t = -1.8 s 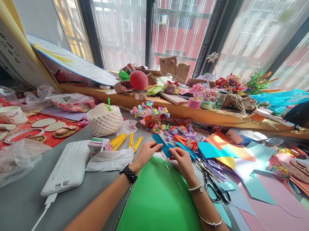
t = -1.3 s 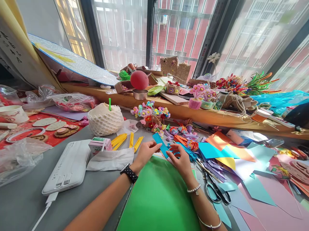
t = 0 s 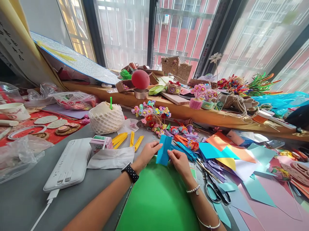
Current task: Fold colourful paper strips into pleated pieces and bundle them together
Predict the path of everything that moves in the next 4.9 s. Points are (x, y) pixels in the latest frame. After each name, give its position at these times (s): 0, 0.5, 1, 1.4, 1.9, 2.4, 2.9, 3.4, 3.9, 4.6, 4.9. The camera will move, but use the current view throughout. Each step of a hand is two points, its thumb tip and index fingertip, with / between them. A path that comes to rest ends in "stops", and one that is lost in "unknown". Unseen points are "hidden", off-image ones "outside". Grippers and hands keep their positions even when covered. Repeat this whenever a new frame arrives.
folded blue paper strip: (164, 150) (166, 157) (167, 159) (164, 156) (162, 155) (162, 157) (164, 159) (164, 162) stops
left hand: (164, 146)/(164, 149) (168, 149)/(169, 149) (167, 149)/(166, 150) (165, 146)/(164, 149) (164, 145)/(164, 147) (166, 148)/(165, 150) (168, 151)/(167, 155) (169, 152)/(169, 154) (169, 154)/(169, 156) (169, 156)/(169, 158) (169, 155)/(168, 158)
right hand: (168, 151)/(169, 160) (172, 150)/(172, 146) (172, 150)/(170, 143) (170, 152)/(166, 142) (170, 155)/(164, 142) (171, 150)/(168, 145) (171, 149)/(171, 152) (171, 149)/(170, 151) (171, 150)/(170, 151) (171, 150)/(171, 154) (170, 149)/(173, 158)

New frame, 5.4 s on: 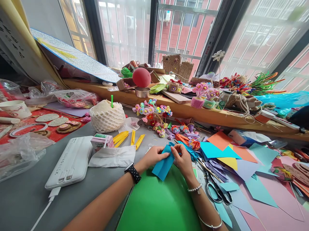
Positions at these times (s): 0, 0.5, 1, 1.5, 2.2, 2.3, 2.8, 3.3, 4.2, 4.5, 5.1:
folded blue paper strip: (164, 162) (168, 143) (166, 137) (165, 138) (166, 137) (167, 137) (171, 139) (172, 140) (167, 140) stops
left hand: (170, 154)/(171, 156) (167, 145)/(166, 145) (168, 146)/(166, 149) (167, 146)/(164, 148) (165, 145)/(162, 140) (166, 145)/(163, 140) (170, 150)/(166, 141) (170, 154)/(168, 144) (172, 155)/(170, 146) (171, 155)/(169, 147) (169, 150)/(167, 143)
right hand: (172, 148)/(173, 151) (180, 144)/(178, 149) (173, 147)/(173, 153) (174, 147)/(170, 154) (170, 151)/(167, 149) stops

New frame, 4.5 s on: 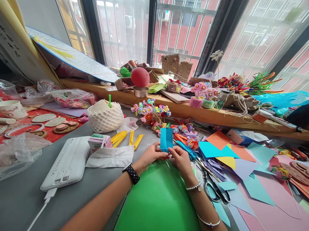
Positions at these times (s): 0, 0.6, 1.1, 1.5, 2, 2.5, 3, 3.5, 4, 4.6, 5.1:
folded blue paper strip: (166, 140) (165, 141) (162, 139) (161, 140) (163, 140) (163, 141) (169, 146) (166, 154) (167, 156) (166, 155) (164, 155)
left hand: (170, 155)/(167, 147) (168, 150)/(165, 143) (165, 147)/(162, 143) (165, 146)/(162, 142) (167, 149)/(163, 142) (167, 149)/(160, 144) (170, 155)/(166, 145) (168, 149)/(168, 149) (168, 147)/(166, 153) (167, 146)/(166, 150) (167, 147)/(166, 149)
right hand: (170, 149)/(170, 154) (168, 150)/(169, 155) (167, 152)/(166, 156) (167, 152)/(168, 157) (167, 152)/(170, 158) (168, 151)/(170, 155) (174, 147)/(172, 148) (172, 148)/(173, 144) (173, 149)/(170, 144) (173, 150)/(168, 143) (172, 149)/(168, 142)

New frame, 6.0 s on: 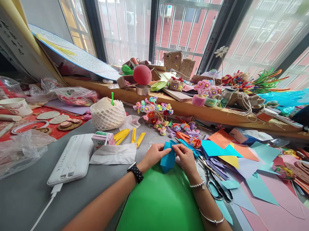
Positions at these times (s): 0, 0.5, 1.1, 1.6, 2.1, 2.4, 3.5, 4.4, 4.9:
folded blue paper strip: (168, 157) (168, 159) (168, 159) (167, 159) (166, 157) (166, 158) (170, 145) (169, 138) (167, 138)
left hand: (172, 149)/(173, 151) (172, 151)/(171, 154) (172, 151)/(171, 154) (171, 149)/(170, 153) (170, 147)/(168, 151) (171, 151)/(170, 155) (157, 133)/(166, 137) (169, 145)/(167, 149) (168, 144)/(166, 149)
right hand: (174, 147)/(172, 149) (174, 147)/(173, 149) (173, 146)/(174, 151) (173, 146)/(177, 155) (173, 147)/(174, 154) (173, 147)/(172, 150) (180, 143)/(179, 147) (172, 147)/(173, 152) (174, 146)/(178, 141)

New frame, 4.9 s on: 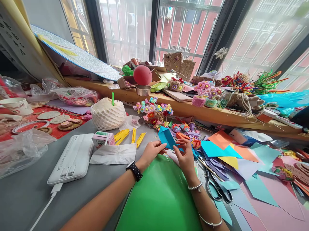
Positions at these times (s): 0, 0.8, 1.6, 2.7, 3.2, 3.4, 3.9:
left hand: (168, 144)/(166, 149) (169, 145)/(166, 150) (170, 147)/(169, 149) (170, 148)/(166, 148) (170, 149)/(167, 148) stops
right hand: (174, 146)/(178, 141) (171, 148)/(171, 150) (172, 148)/(172, 150) (173, 146)/(174, 146) (171, 149)/(171, 149) (171, 149)/(171, 150) (173, 148)/(173, 151)

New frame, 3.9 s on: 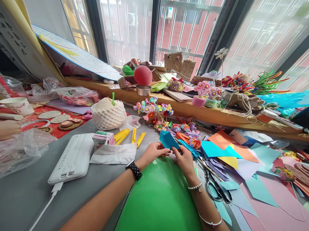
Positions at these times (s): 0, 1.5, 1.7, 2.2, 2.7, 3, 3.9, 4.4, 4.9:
left hand: (171, 150)/(169, 150) (171, 148)/(167, 150) (170, 148)/(168, 148) (170, 147)/(168, 149) (169, 147)/(163, 151) (168, 147)/(161, 151) (169, 148)/(166, 146) stops

